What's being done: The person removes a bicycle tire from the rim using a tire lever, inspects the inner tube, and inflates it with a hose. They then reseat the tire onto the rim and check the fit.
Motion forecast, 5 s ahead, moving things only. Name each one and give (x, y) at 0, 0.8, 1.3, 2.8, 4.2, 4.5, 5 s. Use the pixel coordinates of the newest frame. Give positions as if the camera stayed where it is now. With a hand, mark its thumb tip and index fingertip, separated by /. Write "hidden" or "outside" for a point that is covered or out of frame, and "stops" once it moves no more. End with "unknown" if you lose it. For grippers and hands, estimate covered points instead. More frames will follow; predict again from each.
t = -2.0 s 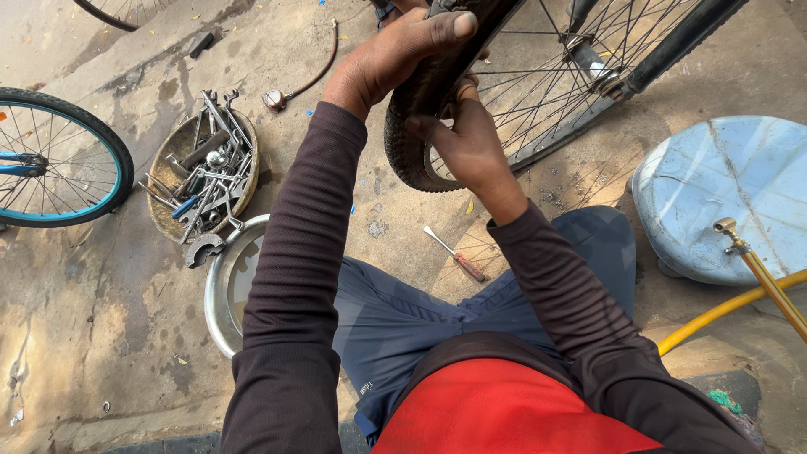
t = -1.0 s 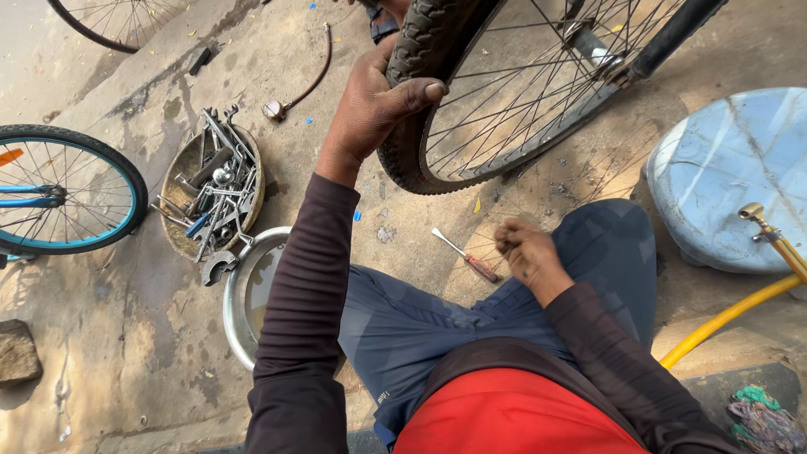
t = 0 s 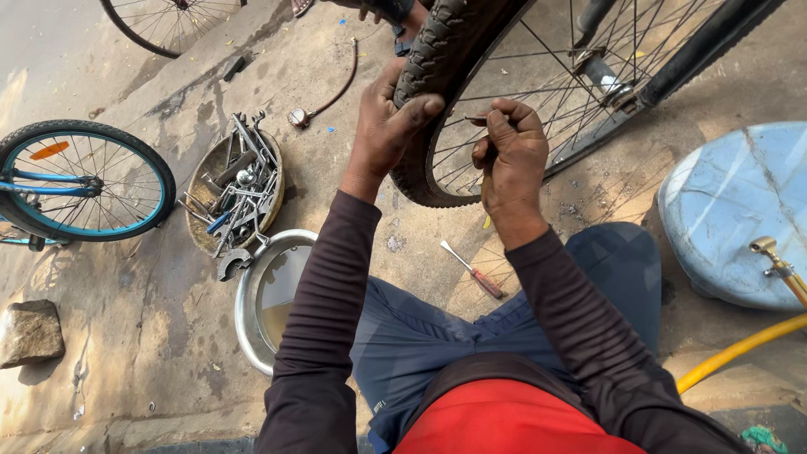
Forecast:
black bicycle wheel with knobby tire: (555, 83) (558, 40) (544, 44) (552, 89) (501, 149) (464, 155) (485, 148)
yellow air hose with brass nozzle: (750, 343) (750, 343) (750, 343) (750, 343) (750, 343) (750, 343) outside
left hand: (437, 104)/(429, 73) (454, 78)/(439, 52) (459, 75)/(439, 48) (447, 93)/(437, 57) (406, 95)/(398, 79) (393, 106)/(392, 97) (385, 88)/(383, 84)
right hand: (496, 110)/(498, 105) (482, 86)/(474, 84) (483, 70)/(475, 76) (463, 85)/(452, 97) (458, 94)/(443, 107) (579, 201)/(593, 182) (798, 301)/outside

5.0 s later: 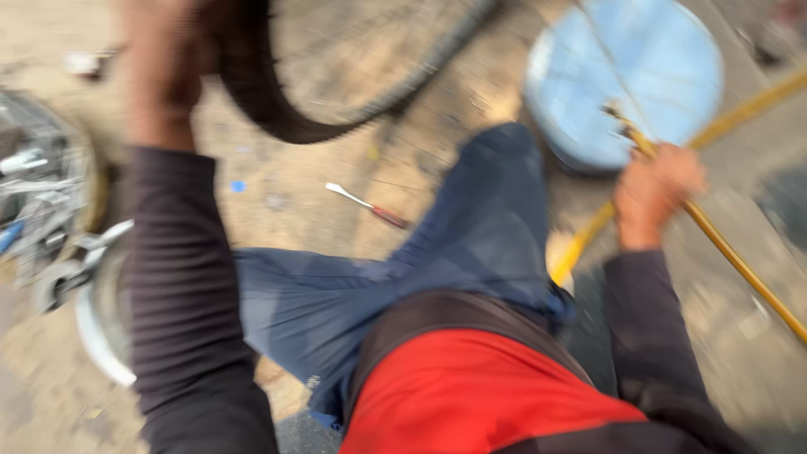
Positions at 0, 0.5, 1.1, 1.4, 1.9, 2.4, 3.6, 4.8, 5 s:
black bicycle wheel with knobby tire: (347, 50) outside outside outside outside outside outside stops
yellow air hose with brass nozzle: (700, 221) (481, 214) (428, 147) (423, 152) (392, 145) (384, 136) (369, 143) (399, 139) (399, 142)
right hand: (634, 156)/(653, 159) (410, 69)/(397, 110) (379, 40)/(356, 89) (375, 47)/(355, 93) (373, 48)/(356, 95) (373, 46)/(353, 91) (365, 49)/(348, 90) stops

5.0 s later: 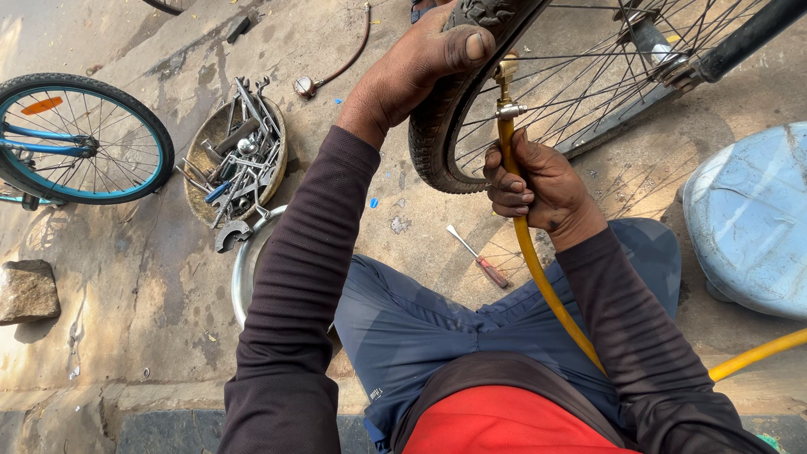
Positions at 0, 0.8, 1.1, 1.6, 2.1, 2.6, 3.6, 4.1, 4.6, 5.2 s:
black bicycle wheel with knobby tire: (580, 68) (584, 67) (584, 66) (581, 69) (588, 61) (590, 59) (592, 33) (592, 45) (592, 57) (600, 32)
yellow air hose with brass nozzle: (538, 275) (540, 275) (540, 275) (540, 276) (539, 272) (538, 272) (757, 263) outside (786, 313) (786, 313)
left hand: (471, 60)/(495, 20) (474, 57)/(501, 17) (474, 36)/(493, 41) (469, 45)/(497, 17) (475, 51)/(505, 6) (476, 32)/(504, 22) outside unknown
right hand: (525, 129)/(495, 164) (528, 129)/(497, 163) (527, 128)/(496, 162) (526, 130)/(496, 162) (528, 128)/(497, 160) (529, 128)/(498, 159) (646, 175)/(666, 191) (723, 204)/(747, 194) (505, 114)/(492, 114) outside/(458, 1)

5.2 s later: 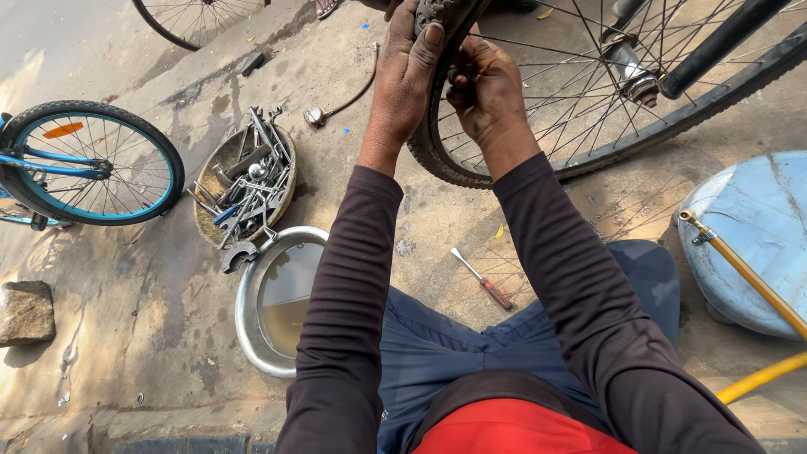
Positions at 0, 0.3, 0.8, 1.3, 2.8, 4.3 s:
black bicycle wheel with knobby tire: (593, 73) (589, 73) (612, 55) (623, 56) (621, 55) (614, 58)
left hand: (433, 35)/outside (427, 46)/outside (442, 52)/(424, 24) (450, 54)/(426, 20) stops
right hand: (471, 30)/(465, 46) (472, 34)/(464, 47) (481, 17)/(472, 36) (496, 31)/(476, 33) (532, 70)/(521, 78) (483, 37)/(465, 37)

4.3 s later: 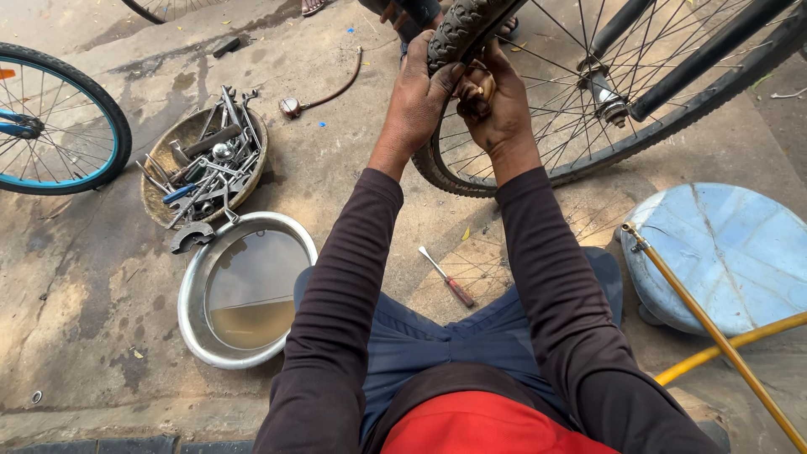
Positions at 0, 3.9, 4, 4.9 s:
black bicycle wheel with knobby tire: (590, 86) (580, 125) (581, 123) (588, 101)
left hand: (456, 63)/(435, 28) (483, 102)/(477, 97) unknown
right hand: (487, 48)/(469, 47) (508, 56)/(509, 78) (510, 60)/(505, 75) (507, 82)/(494, 81)

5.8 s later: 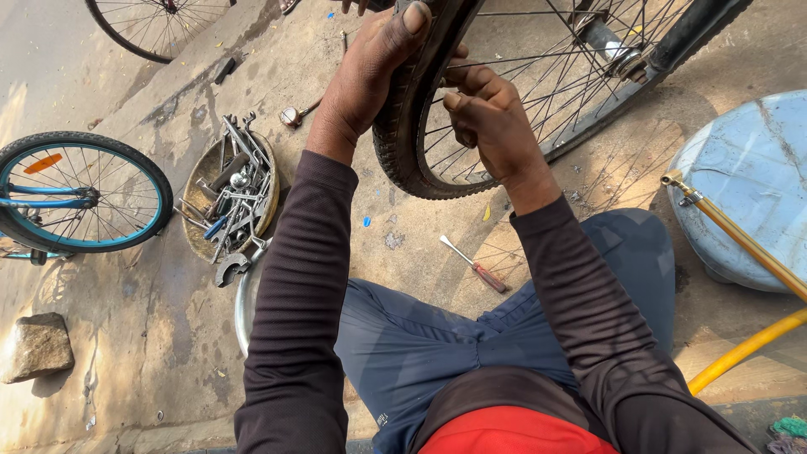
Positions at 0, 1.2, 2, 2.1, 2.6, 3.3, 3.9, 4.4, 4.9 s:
black bicycle wheel with knobby tire: (555, 73) hidden (501, 78) (501, 78) (486, 72) (479, 64) (494, 62) (489, 10) (492, 36)
flat metal tire lever with red handle: (473, 264) (473, 264) (505, 239) (511, 217) outside hidden hidden (519, 62) (598, 59)
left hand: (409, 32)/(446, 30) (421, 226)/(442, 221) (428, 173)/(392, 157) (439, 130)/(394, 104) (425, 72)/(425, 83) (436, 69)/(441, 87) (462, 61)/(459, 75) (450, 68)/(442, 80) (452, 78)/(449, 69)
right hand: (443, 98)/(434, 71) (439, 249)/(443, 237) (493, 245)/(497, 241) (504, 224)/(504, 217) (619, 4)/outside outside outside (472, 106)/(443, 72) (573, 120)/(560, 77)

